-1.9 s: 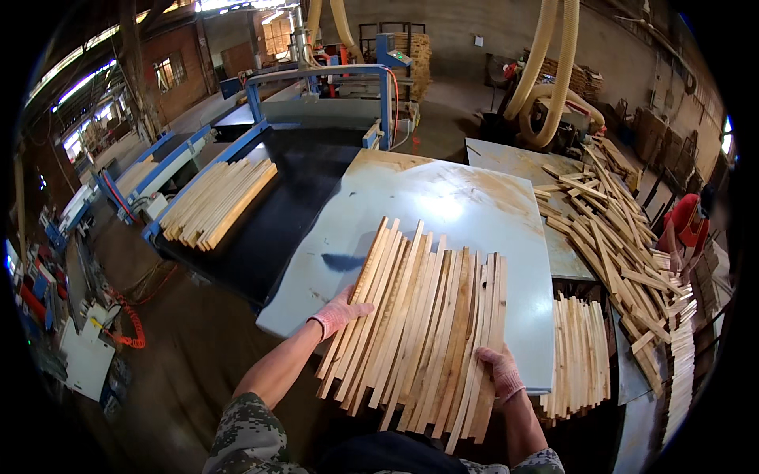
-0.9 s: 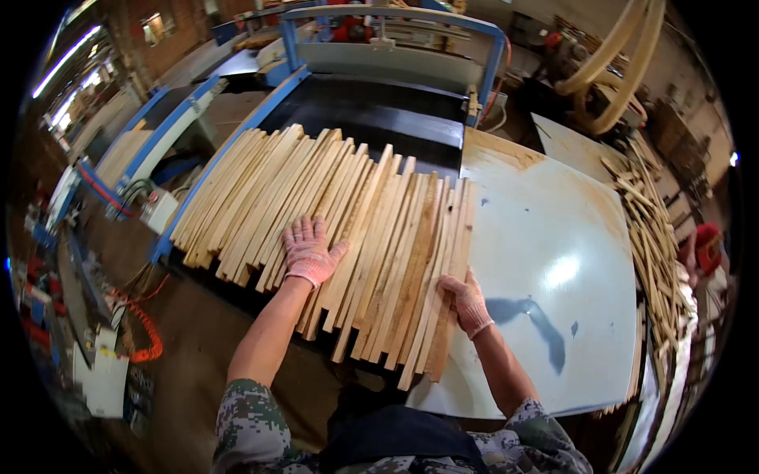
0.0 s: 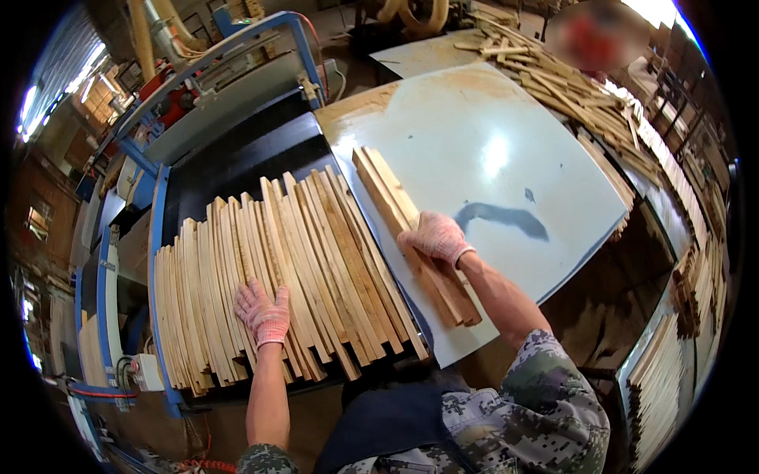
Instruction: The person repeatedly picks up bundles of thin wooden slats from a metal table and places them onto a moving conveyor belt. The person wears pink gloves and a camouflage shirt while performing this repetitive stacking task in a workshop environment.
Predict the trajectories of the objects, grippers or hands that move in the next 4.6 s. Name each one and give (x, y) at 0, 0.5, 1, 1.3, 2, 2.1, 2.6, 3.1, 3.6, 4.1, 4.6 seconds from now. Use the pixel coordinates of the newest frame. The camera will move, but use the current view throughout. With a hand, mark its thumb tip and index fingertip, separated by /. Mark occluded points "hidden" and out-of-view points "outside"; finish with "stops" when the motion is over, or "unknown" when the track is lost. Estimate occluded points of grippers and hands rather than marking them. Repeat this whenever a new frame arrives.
bundle of wooden slats: (333, 272) (328, 276) (329, 261) (323, 255) (269, 144) stops
small bunch of wooden slats: (413, 235) (424, 223) (424, 219) (424, 219) (432, 221) (434, 219) (431, 233) stops
right hand: (406, 239)/(424, 238) (396, 232)/(410, 201) (393, 251)/(393, 239) (396, 245)/(397, 237) (424, 230)/(429, 203) (428, 230)/(431, 203) (371, 357)/(370, 333) (463, 413)/(465, 420) (486, 420)/(483, 423) (511, 417)/(509, 417) (548, 405)/(547, 404)

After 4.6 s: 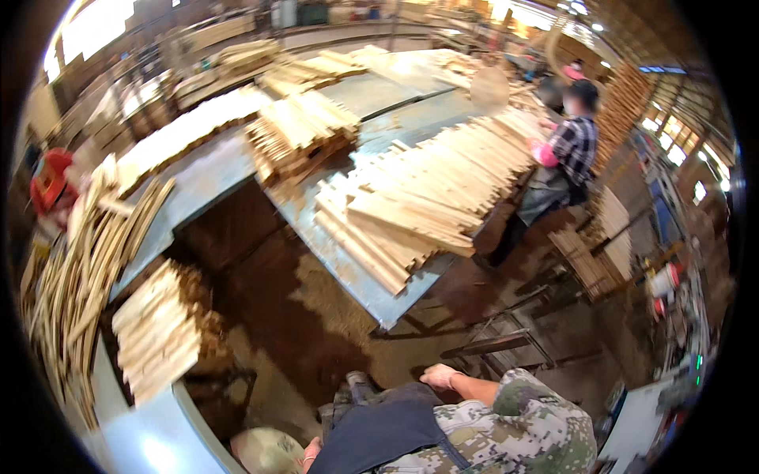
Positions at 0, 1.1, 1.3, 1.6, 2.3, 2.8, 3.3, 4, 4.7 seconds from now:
bundle of wooden slats: (305, 121) (305, 121) (303, 132) (304, 136) (300, 135) (256, 138) (176, 195) (226, 442) outside
left hand: (321, 433)/(323, 437) (251, 173)/(239, 175) (274, 146)/(259, 149) (290, 138)/(269, 143) (286, 128)/(273, 134) (245, 129)/(223, 136) (181, 202)/(152, 228) (256, 465)/outside unknown
right hand: (430, 384)/(428, 383) (311, 118)/(320, 110) (328, 110)/(341, 100) (331, 109)/(344, 117) (325, 112)/(341, 119) (280, 114)/(296, 121) (186, 153)/(205, 155) (175, 418)/(171, 391) outside

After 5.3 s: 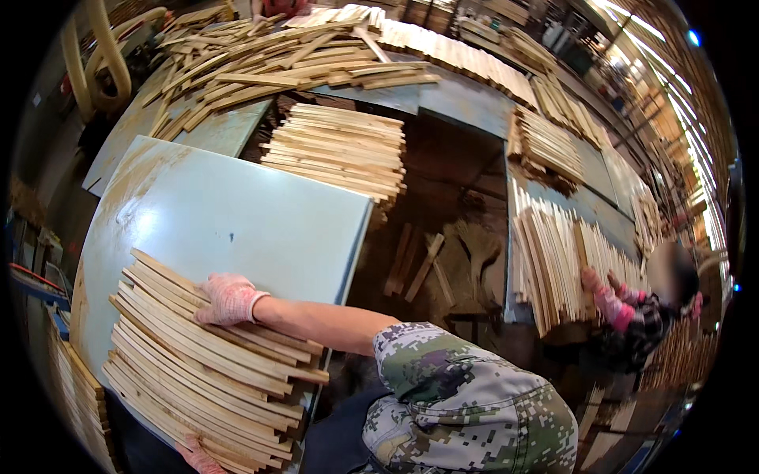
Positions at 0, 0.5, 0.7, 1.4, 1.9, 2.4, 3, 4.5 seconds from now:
bundle of wooden slats: (208, 361) (203, 373) (199, 376) (187, 375) stops
left hand: (190, 440)/(174, 429) (187, 442)/(173, 432) (188, 441)/(177, 430) (181, 429)/(174, 421) stops
right hand: (202, 316)/(211, 296) (238, 315)/(242, 277) (261, 291)/(266, 267) (270, 245)/(280, 251) (270, 247)/(279, 254) (270, 243)/(279, 250) stops

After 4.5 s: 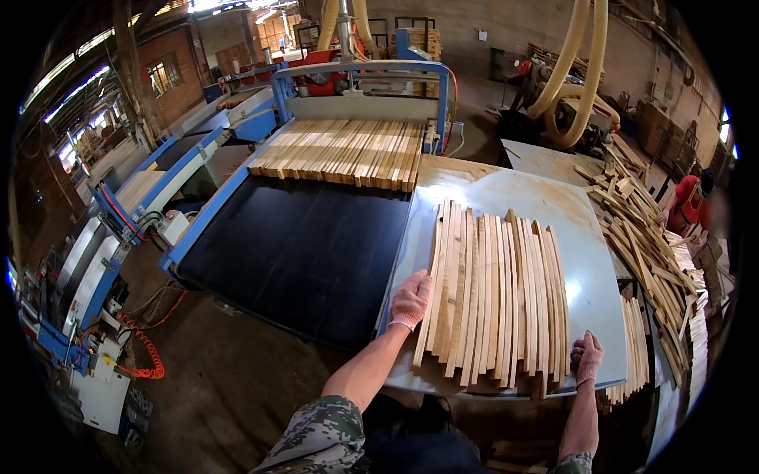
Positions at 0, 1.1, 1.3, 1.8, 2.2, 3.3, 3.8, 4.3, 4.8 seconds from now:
right hand: (589, 332)/(587, 337) (589, 334)/(587, 330) (589, 332)/(587, 333) (589, 333)/(587, 332) (589, 333)/(587, 329) (584, 350)/(586, 343) (561, 349)/(577, 344) stops

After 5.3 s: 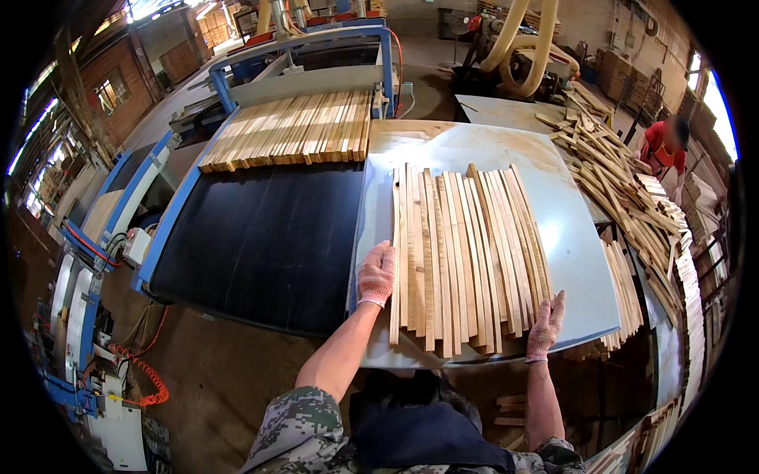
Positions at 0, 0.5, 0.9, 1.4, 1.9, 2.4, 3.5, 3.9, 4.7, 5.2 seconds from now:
bundle of wooden slats: (465, 258) (466, 257) (466, 259) (461, 253) (456, 247) (316, 236) (229, 219) (278, 211) hidden hidden
left hand: (391, 250)/(387, 245) (390, 250)/(385, 244) (390, 249)/(387, 245) (394, 251)/(390, 246) (416, 264)/(389, 242) (305, 252)/(288, 228) (200, 211)/(195, 205) (389, 283)/(402, 277) (525, 417)/(525, 409) (571, 393)/(569, 387)
right hand: (548, 303)/(563, 292) (548, 303)/(562, 292) (548, 303)/(562, 292) (560, 273)/(553, 272) (533, 233)/(537, 251) (422, 250)/(434, 258) (243, 315)/(252, 317) (423, 424)/(428, 425) (425, 458)/(417, 461) (513, 444)/(503, 445)

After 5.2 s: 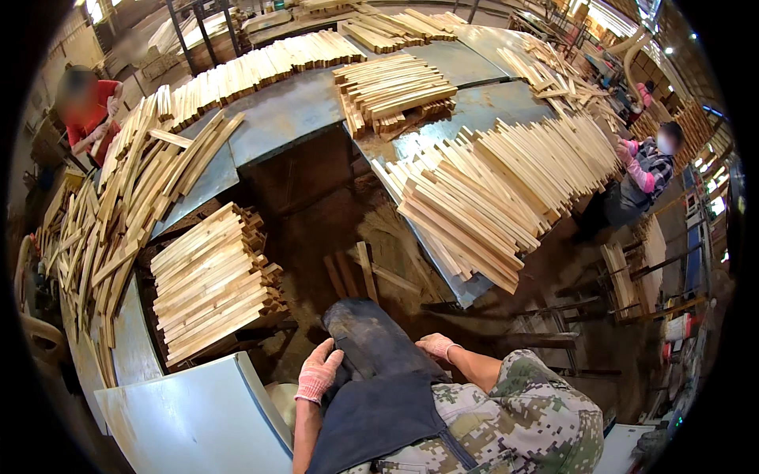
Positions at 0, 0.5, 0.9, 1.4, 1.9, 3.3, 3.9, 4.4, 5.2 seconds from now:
bundle of wooden slats: (394, 85) (394, 85) (394, 85) (394, 85) (392, 88) (396, 91) (395, 80) (377, 65) (176, 258)
left hand: (341, 352)/(332, 340) (332, 325)/(328, 318) (348, 236)/(343, 234) (336, 125)/(333, 125) (363, 73)/(356, 70) (373, 75)/(366, 74) (370, 69)/(370, 72) (337, 64)/(331, 62) (192, 344)/(165, 338)
right hand: (415, 345)/(418, 351) (416, 321)/(420, 326) (420, 242)/(421, 241) (398, 147)/(400, 153) (417, 115)/(416, 130) (414, 109)/(416, 139) (411, 106)/(412, 118) (411, 110)/(411, 116) (297, 193)/(284, 190)

